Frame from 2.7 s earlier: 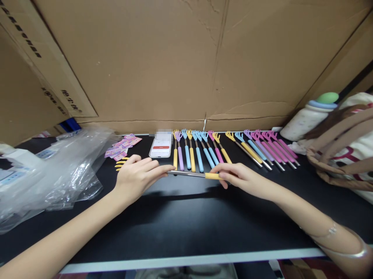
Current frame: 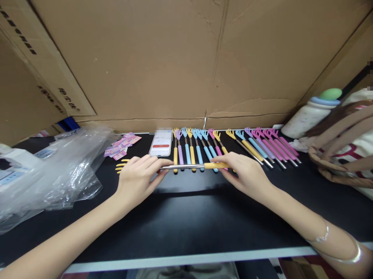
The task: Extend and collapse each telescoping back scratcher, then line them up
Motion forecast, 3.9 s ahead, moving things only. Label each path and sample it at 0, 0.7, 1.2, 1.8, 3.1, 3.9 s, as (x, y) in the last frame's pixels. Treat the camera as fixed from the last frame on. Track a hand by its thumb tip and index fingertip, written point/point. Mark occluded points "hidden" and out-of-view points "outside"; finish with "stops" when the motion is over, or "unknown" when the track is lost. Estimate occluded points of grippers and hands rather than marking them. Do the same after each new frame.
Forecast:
yellow telescoping back scratcher: (181, 167) (179, 168) (178, 167) (177, 169) (176, 172) (175, 174)
left hand: (166, 167)/(169, 164) (165, 171)/(172, 165) (159, 166)/(172, 162) (164, 170)/(172, 163) (167, 174)/(175, 168) (166, 173)/(175, 169)
right hand: (222, 167)/(214, 163) (218, 167)/(217, 164) (221, 171)/(214, 166) (220, 170)/(215, 166) (219, 176)/(212, 170) (217, 176)/(210, 172)

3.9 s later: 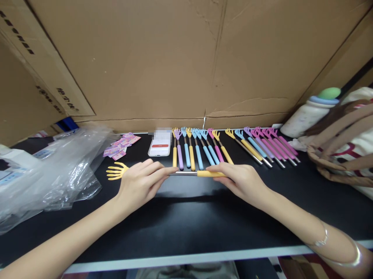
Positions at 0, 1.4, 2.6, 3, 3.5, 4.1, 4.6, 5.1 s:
yellow telescoping back scratcher: (174, 174) (185, 163) (190, 160) (191, 164) (193, 172) (190, 170) (185, 179) (185, 179)
left hand: (166, 173)/(174, 169) (161, 165)/(164, 158) (157, 161)/(155, 161) (160, 165)/(159, 165) (165, 173)/(162, 174) (150, 145)/(156, 148) (157, 137)/(159, 130) (164, 164)/(170, 158)
right hand: (216, 176)/(209, 171) (223, 166)/(217, 162) (229, 159)/(230, 160) (227, 161)/(228, 166) (220, 169)/(223, 177) (217, 169)/(219, 176) (215, 174)/(216, 179) (216, 173)/(217, 178)

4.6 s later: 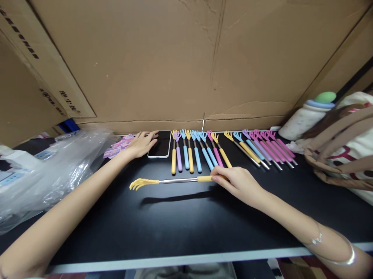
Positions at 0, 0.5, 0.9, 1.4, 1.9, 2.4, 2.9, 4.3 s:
yellow telescoping back scratcher: (184, 181) (184, 181) (185, 176) (188, 172) (187, 168) (186, 171) (186, 177) (190, 180)
left hand: (156, 139)/(159, 132) (162, 166)/(169, 160) (161, 175)/(165, 174) (159, 169)/(159, 168) (159, 169)/(158, 168) (157, 170)/(159, 171) (158, 174)/(161, 174) (164, 181)/(167, 176)
right hand: (213, 176)/(214, 181) (213, 175)/(215, 180) (214, 174)/(217, 178) (214, 177)/(218, 176) (217, 170)/(219, 167) (216, 172)/(220, 172) (216, 175)/(219, 181) (212, 182)/(214, 182)

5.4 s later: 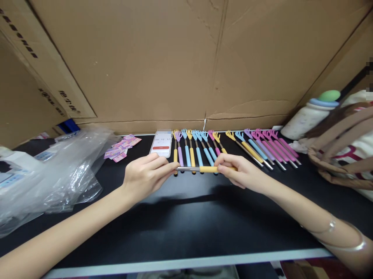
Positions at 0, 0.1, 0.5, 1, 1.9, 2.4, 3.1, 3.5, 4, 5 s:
yellow telescoping back scratcher: (196, 169) (196, 170) (195, 167) (194, 172) (194, 176) (194, 177) (194, 180) (194, 180) (192, 175) (192, 176)
left hand: (174, 167)/(177, 165) (175, 168)/(178, 165) (175, 167)/(177, 164) (175, 172)/(176, 168) (176, 177)/(175, 173) (175, 178)/(176, 173) (177, 180)/(176, 176) (175, 180)/(174, 176) (170, 177)/(164, 178) (171, 174)/(167, 175)
right hand: (215, 167)/(218, 171) (215, 167)/(219, 172) (208, 164)/(215, 170) (210, 172)/(213, 174) (209, 180)/(210, 175) (207, 180)/(207, 177) (208, 182)/(207, 179) (208, 182)/(208, 178) (214, 176)/(216, 174) (212, 178)/(214, 182)

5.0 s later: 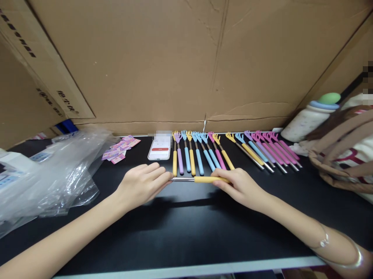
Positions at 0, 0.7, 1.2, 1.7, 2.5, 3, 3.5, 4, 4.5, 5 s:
yellow telescoping back scratcher: (192, 179) (193, 182) (193, 179) (196, 183) (199, 185) (198, 188) (197, 190) stops
left hand: (170, 177)/(166, 178) (174, 181)/(169, 181) (174, 180)/(167, 182) (180, 185)/(175, 185) (177, 184)/(176, 178) (173, 191)/(172, 185) (166, 200)/(169, 188) (161, 202)/(167, 189) stops
right hand: (213, 181)/(214, 185) (210, 182)/(214, 188) (211, 181)/(213, 181) (206, 185)/(204, 182) (205, 188)/(203, 184) (206, 189)/(204, 187) (209, 193)/(210, 189) (218, 195)/(223, 191) (228, 196)/(234, 192) (228, 196)/(232, 192)

